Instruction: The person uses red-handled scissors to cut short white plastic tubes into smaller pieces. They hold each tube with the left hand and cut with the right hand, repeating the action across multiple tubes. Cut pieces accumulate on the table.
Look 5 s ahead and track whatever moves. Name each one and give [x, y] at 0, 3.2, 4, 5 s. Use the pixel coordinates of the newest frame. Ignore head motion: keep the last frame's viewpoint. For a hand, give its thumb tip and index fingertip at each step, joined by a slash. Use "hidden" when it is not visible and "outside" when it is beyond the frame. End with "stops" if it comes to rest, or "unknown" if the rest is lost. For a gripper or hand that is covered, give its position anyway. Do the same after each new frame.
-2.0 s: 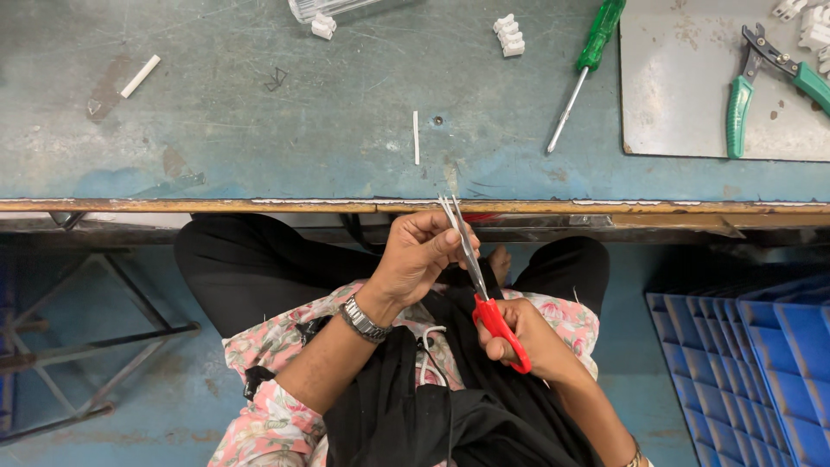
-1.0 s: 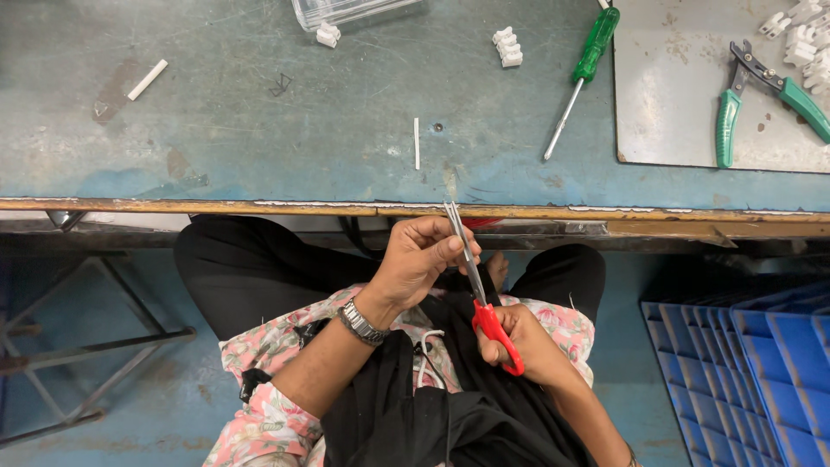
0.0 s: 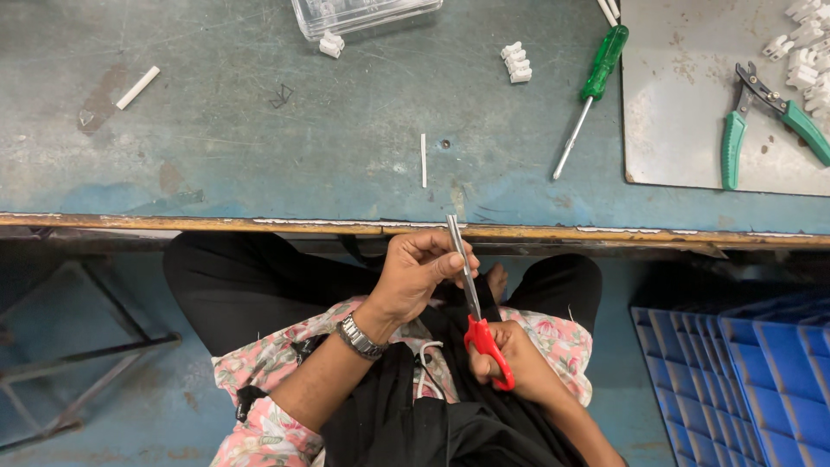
red-handled scissors: [477, 320] [553, 235] [592, 369] [570, 347]
thin split white plastic tube: [455, 235] [506, 253] [496, 281] [507, 282]
left hand: [458, 258]/[466, 249] [496, 272]/[495, 267] [487, 288]/[490, 289] [494, 287]/[493, 284]
right hand: [475, 366]/[485, 368] [518, 258]/[528, 248] [497, 316]/[546, 292] [503, 293]/[542, 278]

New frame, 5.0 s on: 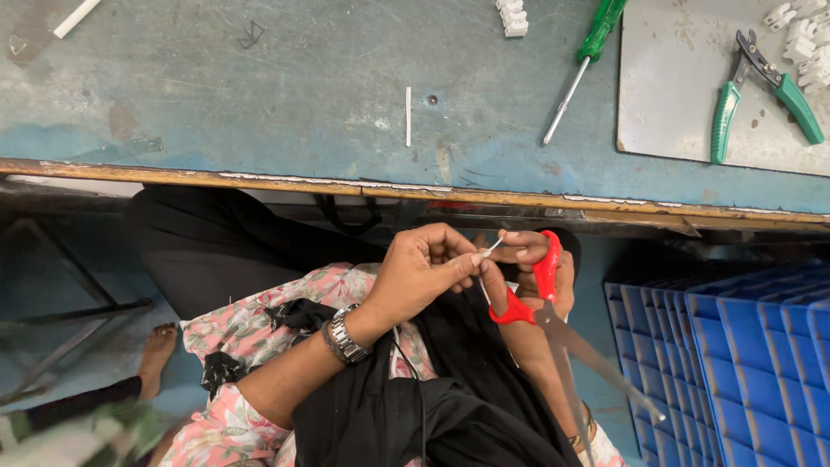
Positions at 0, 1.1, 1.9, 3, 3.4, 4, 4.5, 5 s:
red-handled scissors: [546, 318] [551, 305] [566, 314] [469, 261] [473, 263] [473, 266] [460, 260] [449, 267]
thin split white plastic tube: [488, 253] [474, 272] [467, 278] [462, 239] [478, 235] [477, 232] [464, 218] [451, 187]
left hand: [475, 257]/[474, 255] [466, 280]/[473, 261] [456, 267]/[460, 258] [453, 237]/[458, 245] [466, 246]/[469, 252] [465, 246]/[462, 250] [454, 230]/[450, 236] [436, 204]/[440, 208]
right hand: [483, 264]/[523, 250] [476, 280]/[517, 251] [478, 289]/[517, 263] [441, 282]/[467, 259] [438, 287]/[457, 258] [448, 309]/[445, 279] [440, 316]/[434, 281] [432, 318]/[428, 288]

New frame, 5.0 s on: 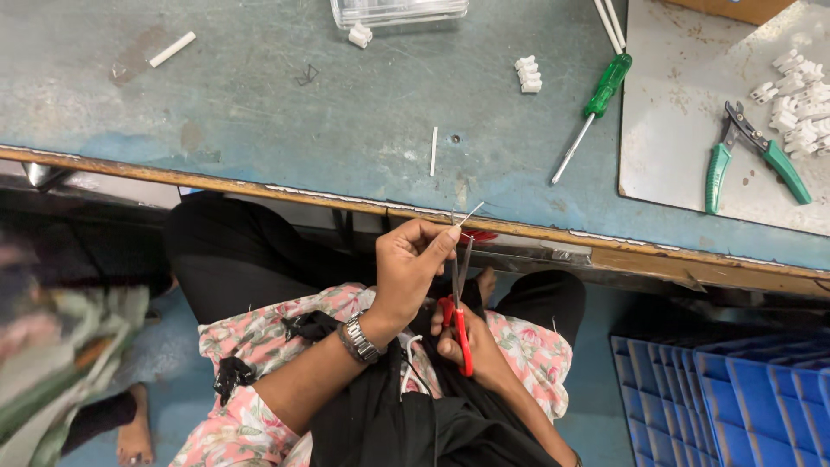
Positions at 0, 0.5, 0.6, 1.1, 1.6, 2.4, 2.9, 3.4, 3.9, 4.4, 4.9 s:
thin split white plastic tube: [466, 219] [465, 243] [467, 244] [471, 251] [466, 251] [465, 246] [470, 256] [470, 263] [466, 263] [462, 256] [462, 253]
left hand: [451, 234]/[454, 239] [456, 248]/[460, 247] [460, 251]/[463, 248] [462, 257]/[463, 256] [457, 256]/[453, 267] [458, 252]/[453, 260] [463, 266]/[461, 262] [464, 272]/[460, 270] [462, 275]/[453, 276] [456, 269]/[451, 273] [455, 272]/[449, 276]
right hand: [440, 347]/[436, 318] [436, 333]/[434, 310] [438, 331]/[435, 311] [440, 329]/[436, 313] [436, 327]/[437, 312] [426, 334]/[431, 310] [431, 334]/[438, 311] [433, 336]/[438, 312] [439, 336]/[439, 324] [435, 339]/[438, 326] [429, 342]/[440, 329]

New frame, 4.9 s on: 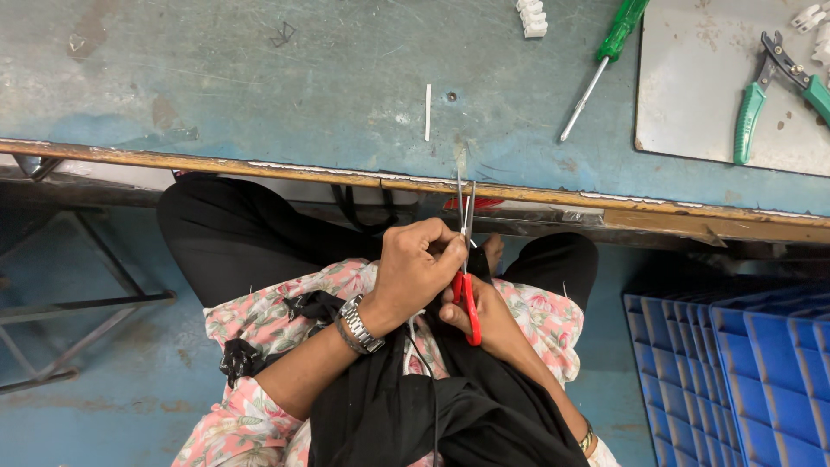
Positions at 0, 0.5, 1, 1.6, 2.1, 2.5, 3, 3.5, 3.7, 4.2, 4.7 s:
red-handled scissors: [466, 262] [467, 261] [465, 261] [463, 261] [462, 260] [505, 263] [532, 256] [564, 272] [629, 247] [670, 204] [694, 201]
thin split white plastic tube: [467, 221] [466, 221] [464, 224] [461, 229] [460, 225] [469, 229] [488, 166] [534, 138] stops
thin white plastic tube: [428, 112] [428, 112] [428, 112] [428, 112] [428, 112] [428, 112] [428, 112] [428, 112] [428, 112] [428, 112] [468, 101]
left hand: [460, 241]/[454, 245] [461, 241]/[454, 246] [459, 239]/[451, 245] [457, 240]/[450, 245] [456, 239]/[447, 244] [461, 234]/[465, 239] [456, 179]/[458, 180] outside [468, 51]/[435, 57] [453, 76]/[448, 76] [463, 126]/[449, 118]
right hand: [437, 313]/[448, 300] [438, 312]/[449, 303] [439, 313]/[452, 306] [442, 307]/[455, 304] [444, 306]/[456, 305] [528, 310]/[458, 305] [527, 311]/[485, 302] [517, 332]/[497, 280] [561, 306]/[547, 249] [599, 238]/[591, 215] [610, 230]/[606, 207]

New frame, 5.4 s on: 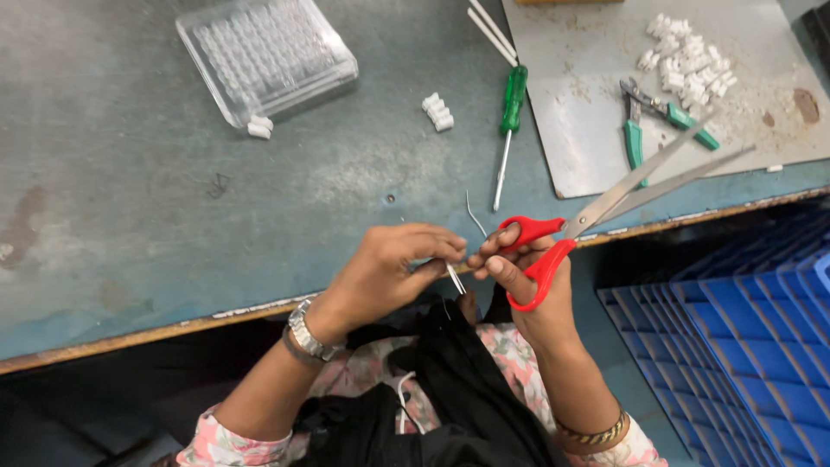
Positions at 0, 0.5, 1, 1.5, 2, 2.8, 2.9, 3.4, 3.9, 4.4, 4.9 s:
red-handled scissors: [573, 228] [559, 271] [560, 301] [558, 309] [566, 306] [498, 349] [486, 351] [478, 348] [473, 336] [468, 342] [460, 329]
thin white plastic tube: [454, 276] [480, 318] [474, 305] [475, 311] [479, 310] [454, 272] [451, 271] [448, 274] [460, 284] [451, 285] [451, 289]
left hand: [450, 269]/[458, 254] [462, 305]/[481, 286] [441, 303]/[445, 286] [463, 323]/[468, 317] [463, 319]/[464, 315] [444, 273]/[455, 274] [439, 268]/[451, 266] [436, 273]/[446, 271] [453, 289]/[454, 289] [444, 283]/[438, 287] [444, 288]/[436, 289]
right hand: [489, 260]/[502, 240] [476, 319]/[495, 290] [471, 327]/[500, 303] [473, 331]/[499, 304] [488, 318]/[512, 293] [497, 411]/[482, 388] [493, 417]/[480, 394] [481, 412]/[478, 396] [472, 397]/[469, 380] [470, 402]/[455, 376] [456, 390]/[448, 370]

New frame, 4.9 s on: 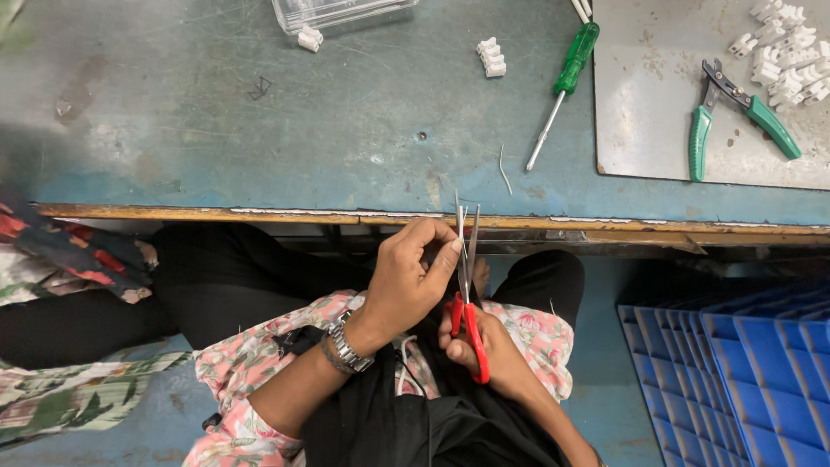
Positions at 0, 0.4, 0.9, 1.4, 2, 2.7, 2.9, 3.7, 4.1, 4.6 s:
red-handled scissors: [466, 293] [462, 284] [467, 277] [468, 276] [470, 276] [477, 279] [474, 279] [468, 283] stops
thin white plastic tube: [462, 233] [459, 236] [464, 251] [465, 250] [469, 252] [475, 257] [473, 257] [468, 263] [465, 258] [458, 252]
left hand: [458, 243]/[449, 243] [452, 247]/[446, 246] [457, 258]/[452, 257] [460, 259]/[455, 259] [463, 258]/[460, 263] [467, 265]/[466, 273] [466, 263]/[463, 270] [461, 267]/[453, 266] [458, 265]/[450, 265] [450, 265]/[443, 263]
right hand: [448, 348]/[445, 331] [443, 337]/[449, 327] [448, 332]/[450, 322] [459, 333]/[452, 322] [474, 332]/[448, 325] [483, 337]/[444, 320] [481, 338]/[446, 321] [459, 337]/[451, 329] [465, 343]/[452, 326] [460, 344]/[452, 325]

